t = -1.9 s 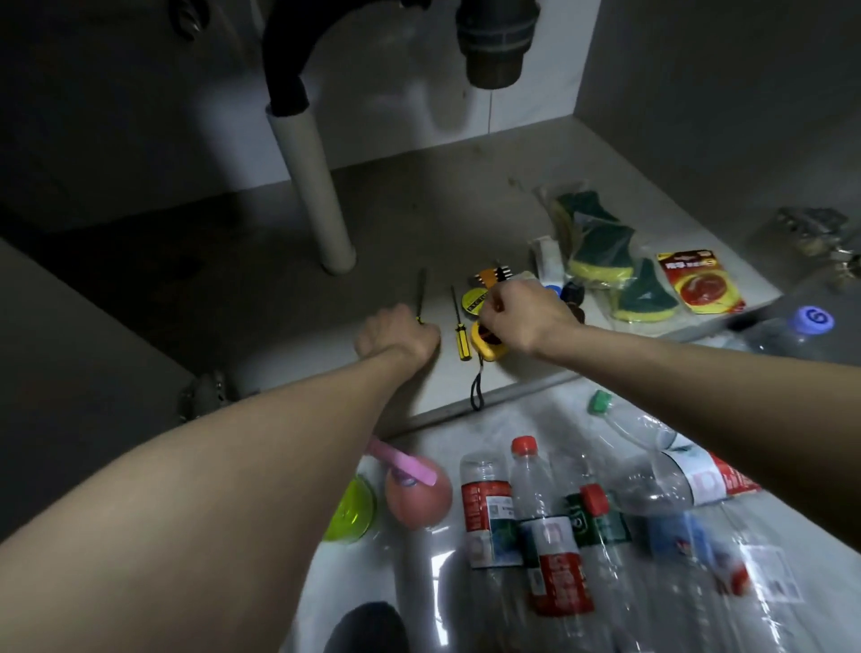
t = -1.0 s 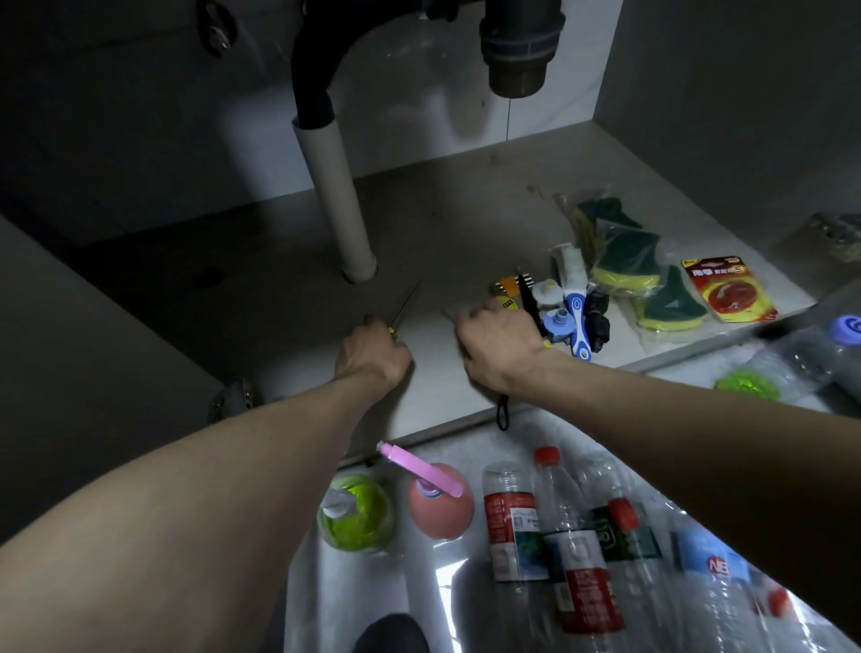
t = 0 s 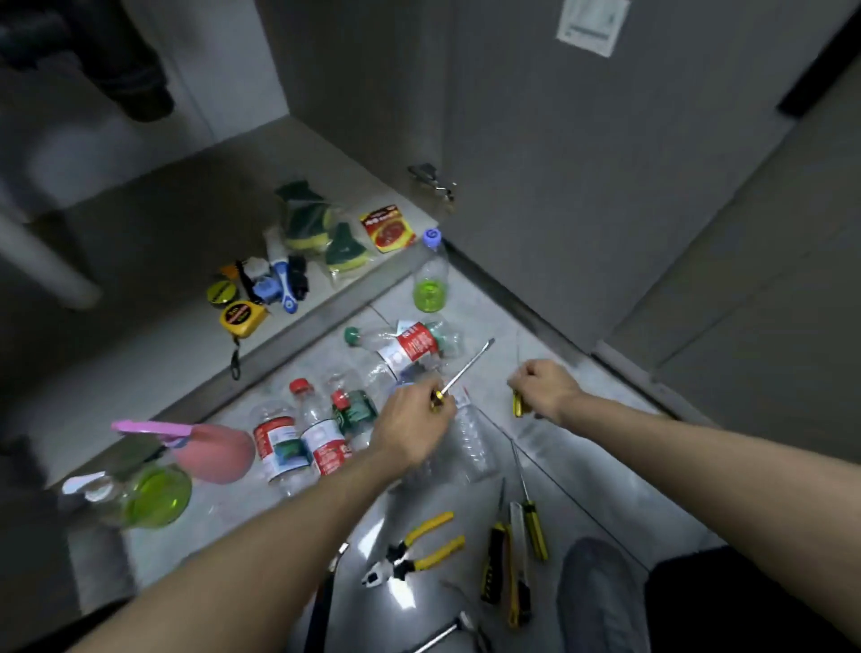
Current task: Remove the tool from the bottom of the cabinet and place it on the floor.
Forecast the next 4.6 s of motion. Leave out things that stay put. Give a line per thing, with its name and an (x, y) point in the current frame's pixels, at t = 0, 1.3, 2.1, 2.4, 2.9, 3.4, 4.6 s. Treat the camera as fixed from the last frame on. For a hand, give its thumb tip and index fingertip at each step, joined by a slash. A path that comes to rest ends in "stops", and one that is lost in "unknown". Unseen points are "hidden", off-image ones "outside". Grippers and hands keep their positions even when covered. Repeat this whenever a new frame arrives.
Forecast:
long yellow-handled screwdriver: (449, 385) (393, 513) (398, 528) stops
small yellow-handled screwdriver: (518, 385) (547, 421) (487, 408) (484, 414) stops
yellow tape measure: (242, 318) (242, 318) (242, 318) (242, 318) (242, 318) (238, 316) (300, 339)
tape roll with yellow-green label: (222, 291) (222, 291) (222, 291) (222, 291) (222, 291) (222, 291) (214, 270)
left hand: (448, 399)/(439, 407) (401, 528)/(406, 521) (388, 529)/(397, 506) (365, 503)/(371, 502) (268, 367)/(277, 368) (204, 309)/(202, 299) (230, 280)/(204, 273)
right hand: (516, 382)/(521, 393) (552, 431)/(552, 439) (495, 415)/(495, 408) (502, 387)/(498, 392) (340, 320)/(333, 320) (223, 326)/(226, 300) (287, 360)/(291, 326)

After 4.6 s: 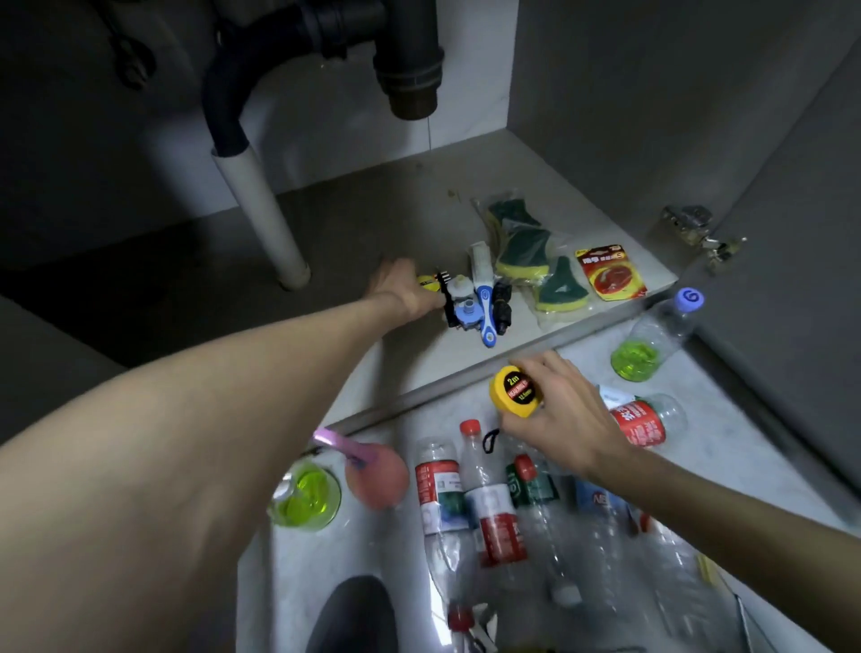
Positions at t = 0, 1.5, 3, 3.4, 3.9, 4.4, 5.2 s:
yellow tape measure: (517, 390) outside (838, 642) stops
tape roll with yellow-green label: (429, 283) (775, 553) (752, 538) stops
hex key set in orange holder: (431, 283) (431, 283) (431, 283) (421, 288) (385, 308) (385, 309) (738, 392)
black tester pen: (448, 300) (448, 300) (448, 300) (435, 298) (434, 293) (424, 286) (810, 431)
left hand: (444, 298)/(416, 283) (793, 576)/(786, 533) (416, 290)/(406, 275) (418, 315)/(419, 299) (374, 310)/(368, 311) (396, 311)/(376, 307) (769, 398)/(751, 405)
right hand: (500, 413)/(506, 371) (847, 649)/outside (502, 321)/(493, 316) (442, 296)/(446, 288) (418, 303)/(435, 299) (421, 293)/(438, 291) (810, 449)/(857, 466)

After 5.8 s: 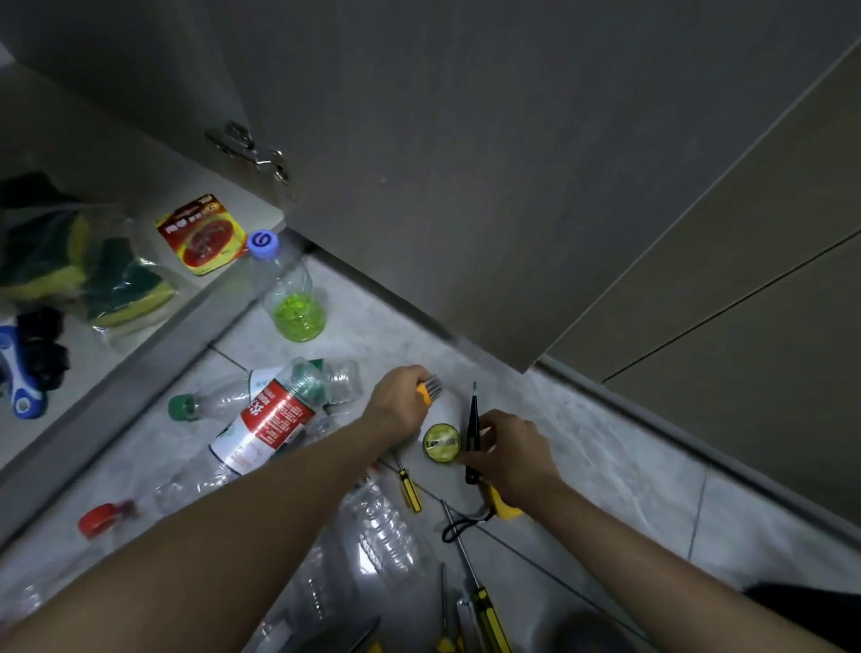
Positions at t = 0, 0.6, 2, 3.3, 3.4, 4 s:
hex key set in orange holder: (426, 390) (415, 392) (409, 404) stops
left hand: (417, 394)/(432, 386) (410, 385)/(415, 372) outside outside outside outside
right hand: (463, 458)/(474, 437) (477, 450)/(487, 430) outside outside outside outside

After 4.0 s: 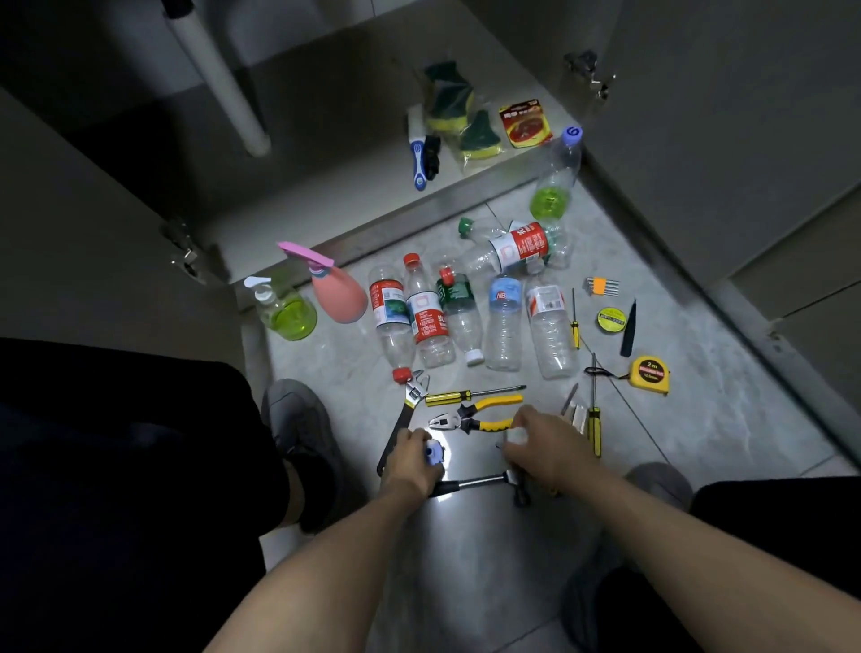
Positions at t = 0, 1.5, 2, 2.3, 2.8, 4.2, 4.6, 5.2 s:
small white plastic spool: (517, 436) hidden hidden hidden (478, 447) stops
blue and white brush: (417, 147) (421, 148) (405, 159) (395, 165) (470, 168) (363, 370) (360, 367) (341, 368)
black plastic fitting: (432, 156) (432, 156) (430, 152) (439, 157) (551, 255) (464, 372) stops
left hand: (440, 466)/(433, 447) (418, 169)/(413, 169) (394, 155)/(387, 153) (386, 160)/(374, 158) (476, 156)/(461, 167) (377, 398)/(370, 399) (372, 351)/(376, 368) (420, 146)/(415, 156)
right hand: (505, 441)/(519, 430) (458, 173)/(451, 177) (426, 162)/(439, 163) (426, 184)/(438, 175) (524, 247)/(547, 263) (465, 374)/(470, 372) (478, 343)/(465, 343) (505, 194)/(512, 173)

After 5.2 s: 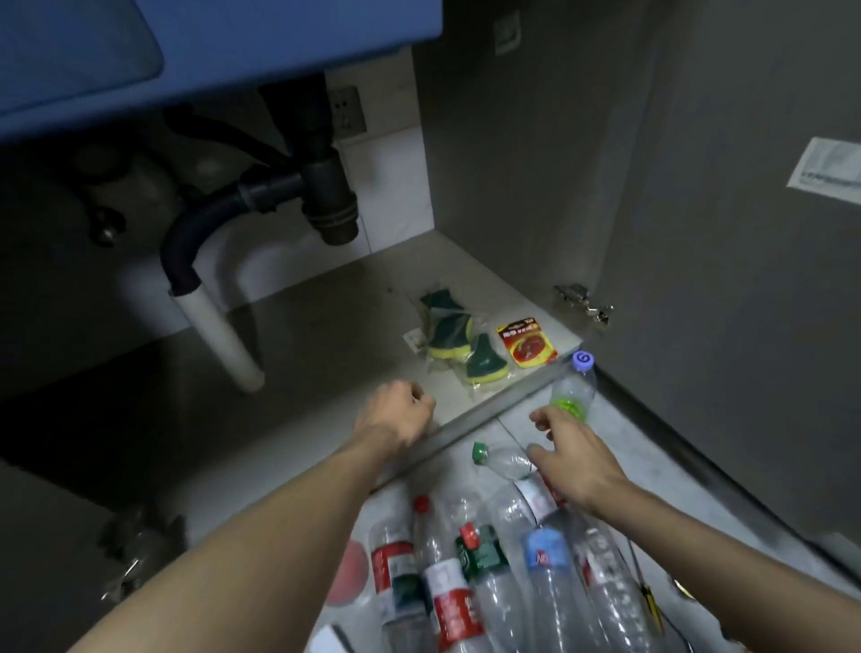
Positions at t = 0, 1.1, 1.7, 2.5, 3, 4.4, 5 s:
wrapped green and yellow sponge: (451, 337) (425, 359) (480, 373) (582, 603) (656, 527) (644, 518) (644, 518)
wrapped green and yellow sponge: (486, 361) (472, 366) (559, 414) (677, 573) (684, 575) stops
wrapped green and yellow sponge: (439, 302) (439, 302) (439, 302) (439, 302) (439, 302) (426, 322) (467, 336)
red and yellow blister pack: (526, 343) (526, 343) (526, 343) (526, 343) (526, 343) (500, 349) (540, 381)
left hand: (426, 397)/(420, 404) (441, 369)/(417, 384) (496, 386)/(463, 388) outside/(584, 643) (675, 539)/(648, 549) (445, 346)/(429, 366) (474, 361)/(460, 347)
right hand: (529, 444)/(531, 414) (469, 393)/(489, 364) (554, 438)/(584, 429) (730, 605)/(747, 608) (765, 595)/(761, 597) (501, 367)/(517, 346) (540, 404)/(560, 385)

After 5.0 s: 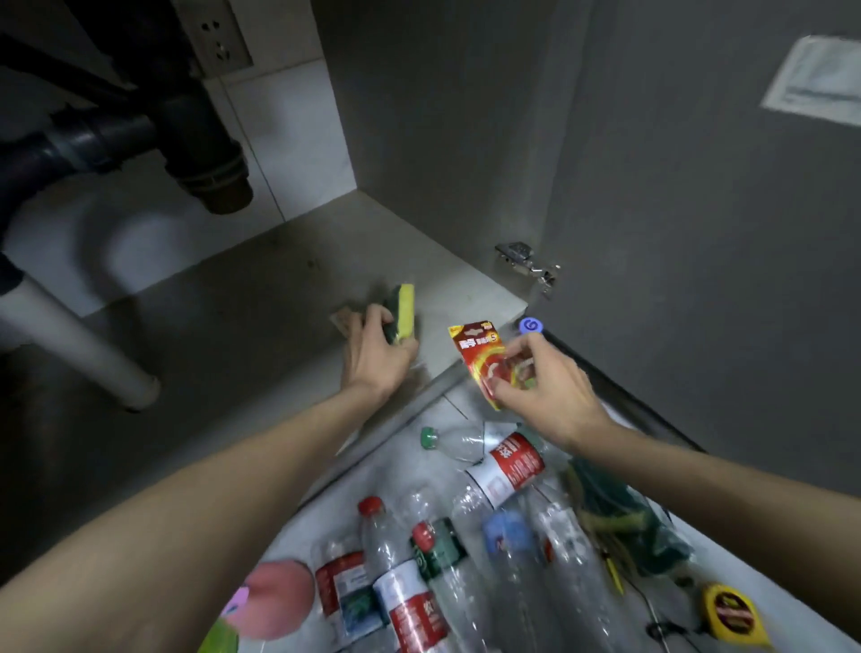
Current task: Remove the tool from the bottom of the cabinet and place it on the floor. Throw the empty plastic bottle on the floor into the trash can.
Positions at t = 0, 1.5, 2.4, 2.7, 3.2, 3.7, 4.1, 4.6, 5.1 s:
wrapped green and yellow sponge: (400, 314) outside outside stops
red and yellow blister pack: (486, 359) outside outside stops
pump bottle of green soap: (219, 638) (219, 638) (219, 638) (219, 638) outside outside stops
pink spray bottle: (270, 598) (270, 598) (270, 598) (270, 598) (239, 626) outside outside stops
empty red-capped bottle with red and white label: (503, 470) (503, 470) (503, 470) (503, 470) (503, 470) (503, 470) (503, 470) (507, 465) (509, 489)
left hand: (411, 341)/(393, 326) outside (119, 618)/(122, 613) (132, 652)/(119, 632) outside/(131, 612) outside/(121, 632) (147, 595)/(97, 627) (374, 572)/(357, 566) (389, 636)/(322, 607)
right hand: (488, 384)/(508, 361) outside (379, 581)/(393, 603) (292, 575)/(301, 583) (188, 620)/(196, 588) (214, 613)/(220, 603) (233, 591)/(260, 602) (468, 514)/(435, 451) (488, 531)/(465, 480)

